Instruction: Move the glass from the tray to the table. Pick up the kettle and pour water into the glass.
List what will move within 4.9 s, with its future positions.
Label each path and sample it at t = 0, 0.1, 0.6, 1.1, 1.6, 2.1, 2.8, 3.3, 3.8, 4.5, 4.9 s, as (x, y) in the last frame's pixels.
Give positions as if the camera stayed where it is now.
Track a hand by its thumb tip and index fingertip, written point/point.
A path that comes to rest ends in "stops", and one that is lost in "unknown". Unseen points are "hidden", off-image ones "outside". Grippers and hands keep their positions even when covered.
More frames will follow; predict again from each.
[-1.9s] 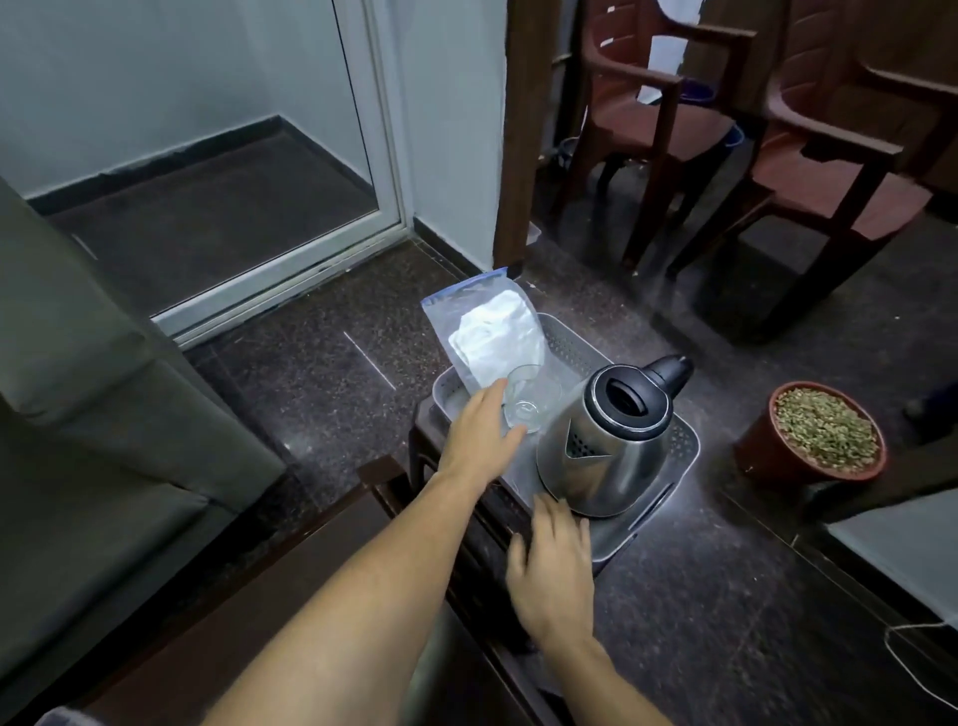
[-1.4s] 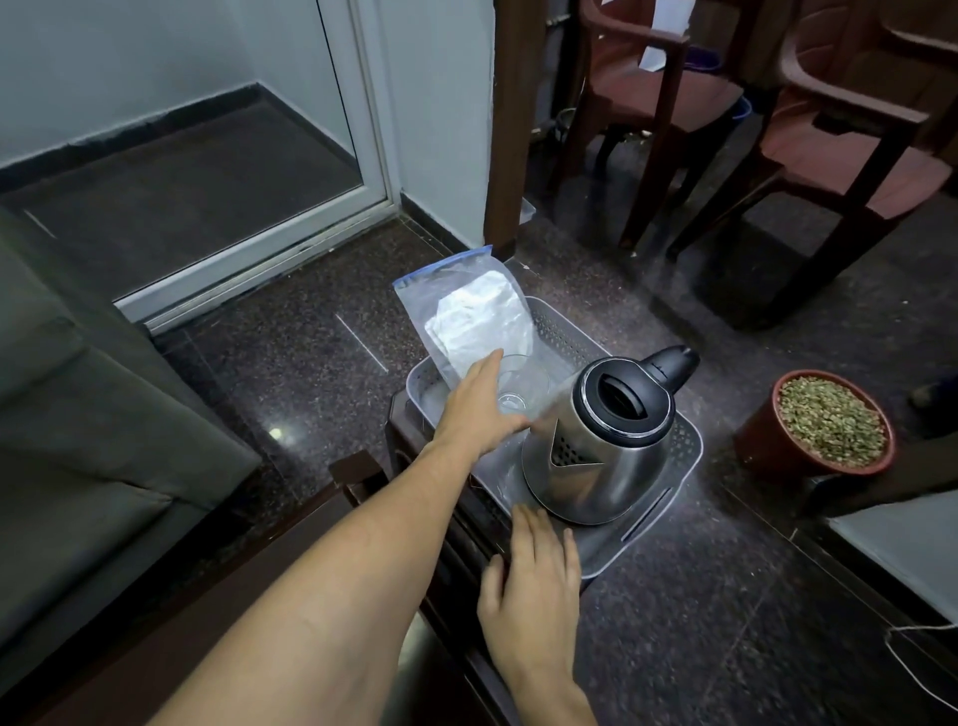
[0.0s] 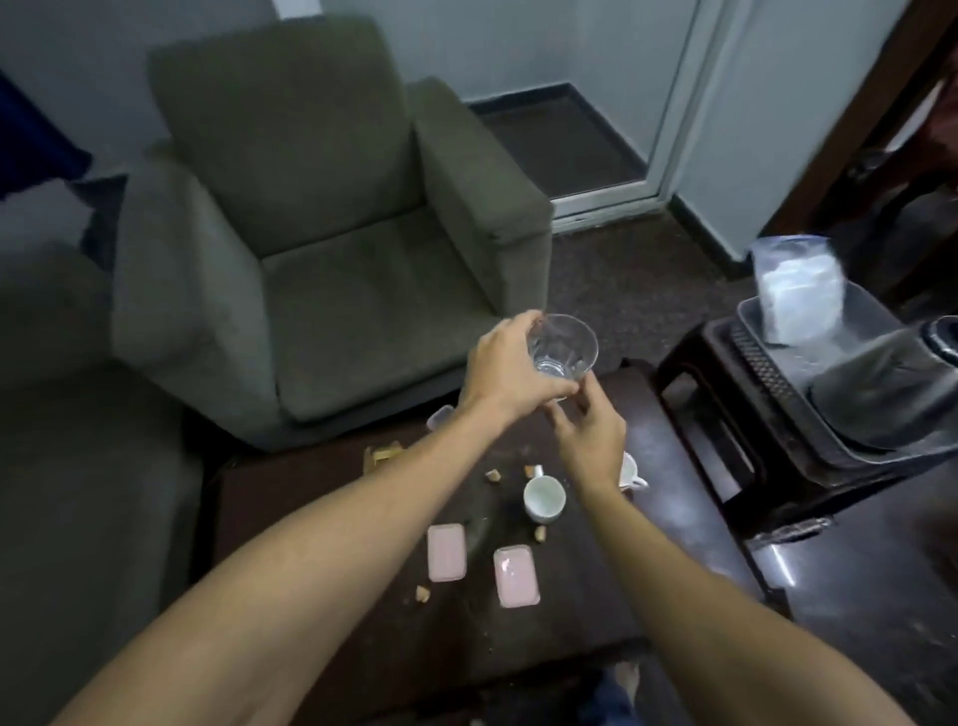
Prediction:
clear drinking glass: (561, 349) (508, 381) (424, 493) (450, 498) (449, 495) stops
left hand: (583, 385)/(541, 313) (528, 418)/(484, 344) (443, 525)/(398, 459) (468, 523)/(425, 471) (466, 520)/(424, 470) (467, 521)/(418, 469) (430, 502)/(420, 474) (441, 414)/(428, 373) (606, 228)/(575, 180) outside outside
right hand: (545, 407)/(564, 368) (500, 436)/(513, 399) (429, 534)/(434, 505) (462, 533)/(455, 508) (463, 529)/(457, 502) (462, 527)/(457, 500) (467, 509)/(458, 508) (462, 418)/(464, 397) (634, 231)/(641, 189) outside outside

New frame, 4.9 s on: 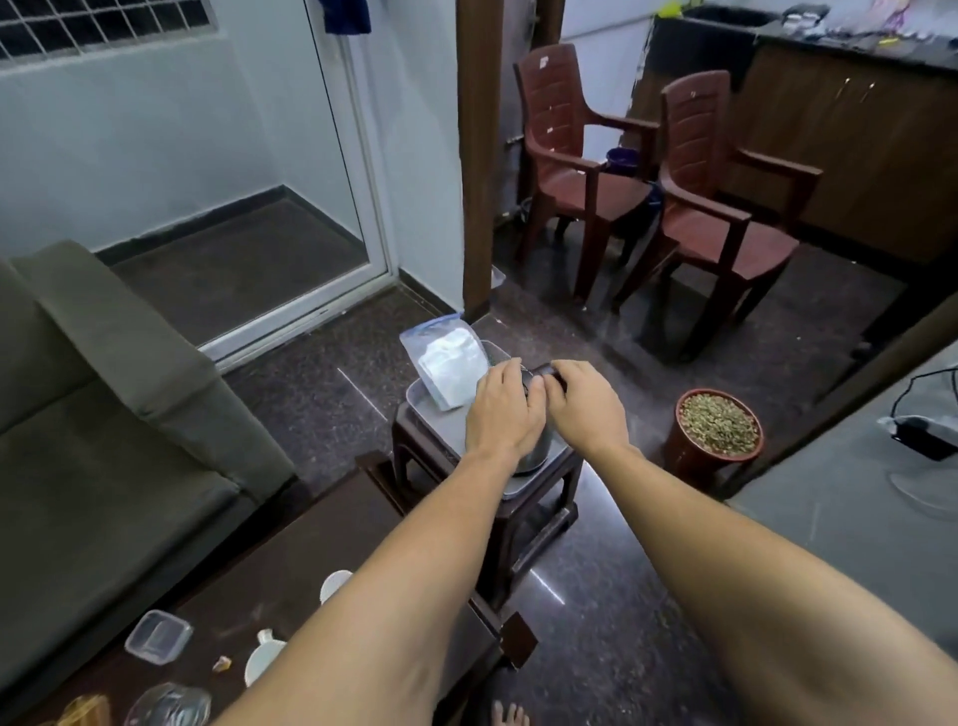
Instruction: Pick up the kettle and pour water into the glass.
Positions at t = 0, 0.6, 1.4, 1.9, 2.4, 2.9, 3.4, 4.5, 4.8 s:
steel kettle with black handle: (534, 424) (531, 423) (510, 426) (510, 428) (510, 428) (503, 427) (498, 410) (185, 410) (78, 494)
left hand: (534, 375)/(517, 361) (552, 415)/(506, 379) (515, 413)/(496, 367) (501, 413)/(500, 371) (518, 431)/(479, 397) (486, 430)/(487, 394) (475, 413)/(476, 378) (19, 465)/(41, 416) outside
right hand: (553, 377)/(548, 378) (572, 399)/(568, 364) (543, 402)/(551, 383) (536, 417)/(555, 414) (543, 438)/(551, 433) (525, 432)/(537, 439) (523, 417)/(529, 419) (107, 444)/(128, 433) outside

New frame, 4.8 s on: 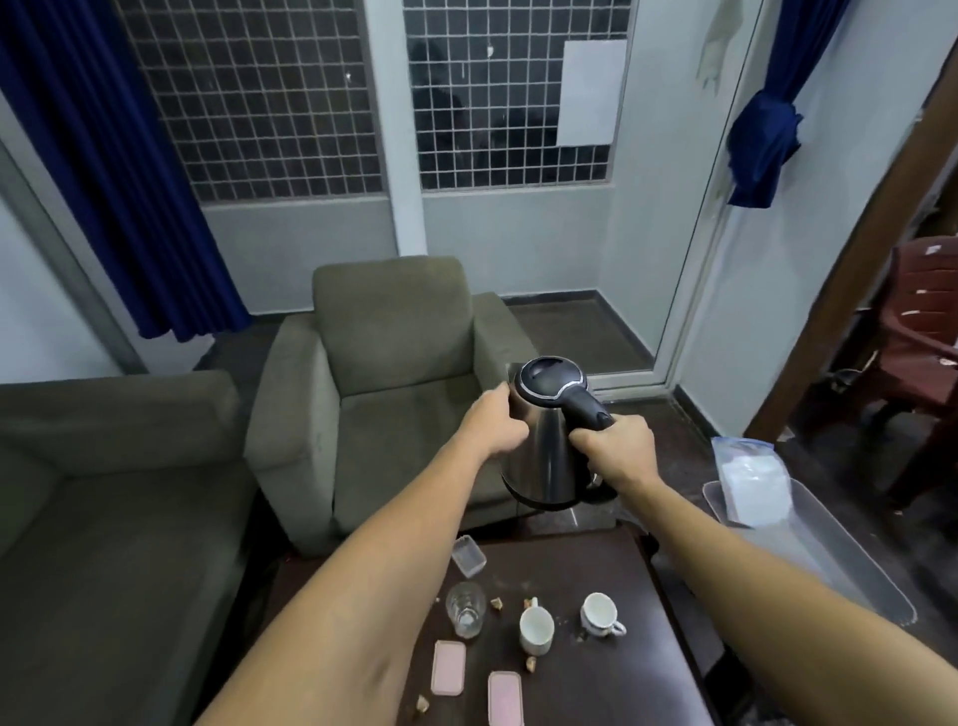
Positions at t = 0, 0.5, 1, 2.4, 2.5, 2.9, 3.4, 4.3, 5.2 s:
steel kettle with black handle: (549, 434) (494, 498) (511, 561) (499, 660) (498, 666) (498, 665) (497, 655) stops
left hand: (511, 430)/(515, 411) (459, 497)/(464, 465) (479, 570)/(476, 534) (470, 686)/(462, 640) (469, 690)/(460, 646) (465, 686)/(456, 648) (468, 676)/(463, 642) (475, 674)/(471, 643) (475, 674)/(473, 642)
right hand: (578, 440)/(586, 451) (519, 505)/(529, 516) (531, 564)/(544, 578) (505, 651)/(517, 662) (503, 656)/(516, 669) (503, 650)/(512, 664) (497, 635)/(510, 647) (504, 629)/(516, 642) (503, 627)/(513, 642)

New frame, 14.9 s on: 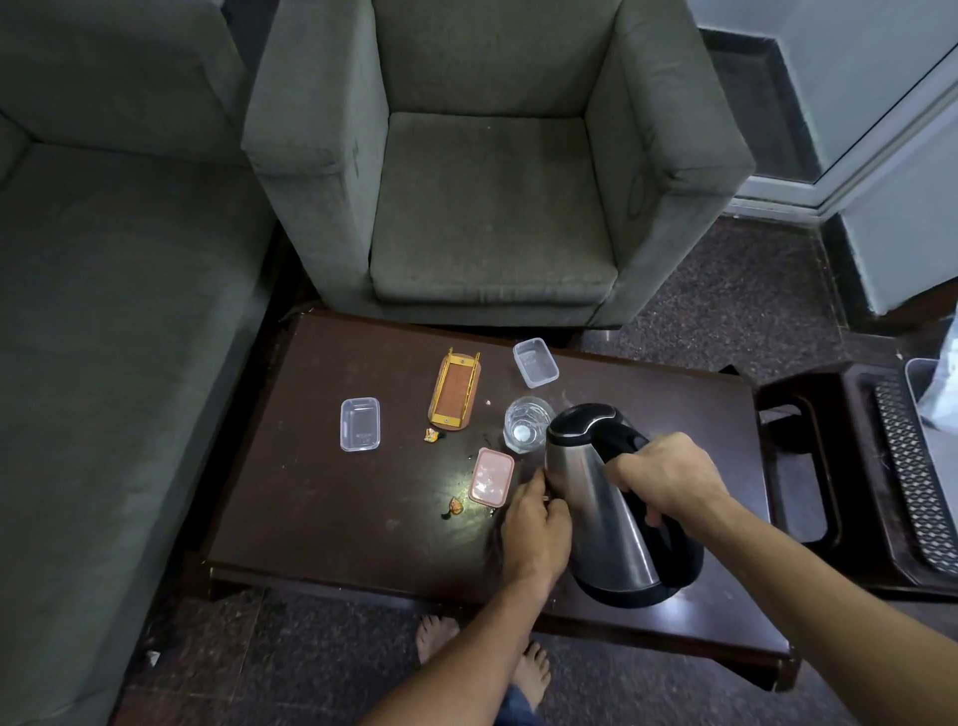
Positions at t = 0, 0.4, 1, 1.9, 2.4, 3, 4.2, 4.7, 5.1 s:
steel kettle with black handle: (609, 504) (608, 501) (606, 500) (603, 496) (602, 493) (605, 495) (605, 497) (616, 488) (705, 477)
left hand: (555, 509)/(561, 481) (554, 504)/(562, 473) (552, 505)/(556, 479) (551, 500)/(560, 473) (552, 495)/(560, 470) (553, 499)/(559, 473) (552, 497)/(561, 468) (543, 452)/(560, 433) (603, 378)/(638, 347)
right hand: (628, 478)/(635, 494) (626, 475)/(634, 490) (625, 472)/(633, 490) (620, 468)/(627, 484) (619, 466)/(628, 481) (623, 465)/(629, 480) (629, 479)/(642, 491) (668, 521)/(700, 526) (812, 534)/(855, 542)

